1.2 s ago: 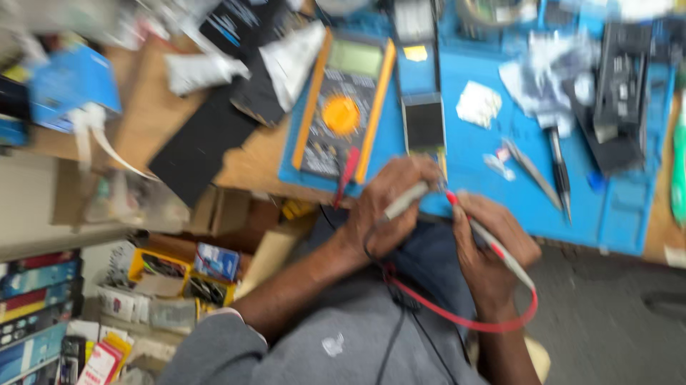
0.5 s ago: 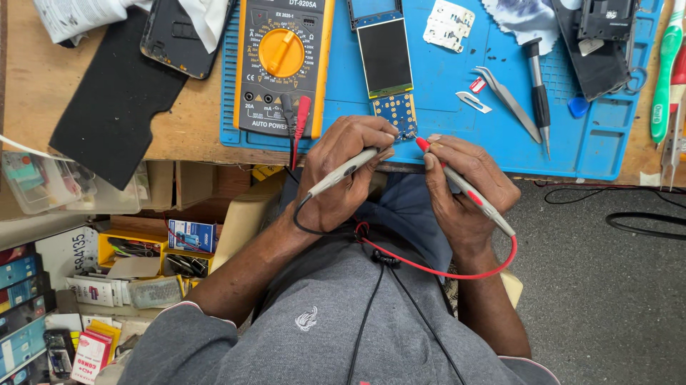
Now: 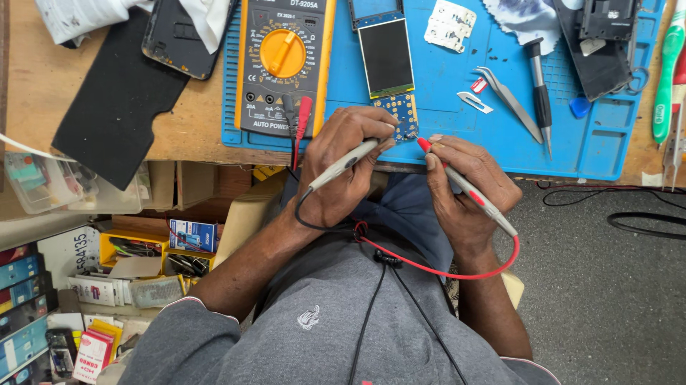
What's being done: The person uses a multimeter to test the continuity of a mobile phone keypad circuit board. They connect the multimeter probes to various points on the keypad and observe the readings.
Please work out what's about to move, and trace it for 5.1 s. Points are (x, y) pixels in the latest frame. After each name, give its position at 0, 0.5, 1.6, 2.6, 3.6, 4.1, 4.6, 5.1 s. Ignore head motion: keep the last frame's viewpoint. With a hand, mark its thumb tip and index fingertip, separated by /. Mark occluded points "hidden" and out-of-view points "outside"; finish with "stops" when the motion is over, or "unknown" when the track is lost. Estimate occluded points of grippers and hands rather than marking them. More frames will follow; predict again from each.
grey multimeter probe with black lead: (344, 164) (339, 168) (351, 169) (352, 164) (330, 177) (340, 178) stops
grey and red multimeter probe with red lead: (469, 189) (468, 189) (461, 191) (460, 191) (451, 190) (447, 192) stops
left hand: (390, 142)/(384, 132) (387, 146)/(381, 134) (390, 149)/(388, 141) (392, 143)/(388, 132) (376, 149)/(370, 138) (375, 152)/(374, 143) stops
right hand: (428, 152)/(436, 146) (423, 157)/(432, 148) (419, 156)/(426, 149) (417, 157)/(424, 148) (405, 158)/(413, 147) stops

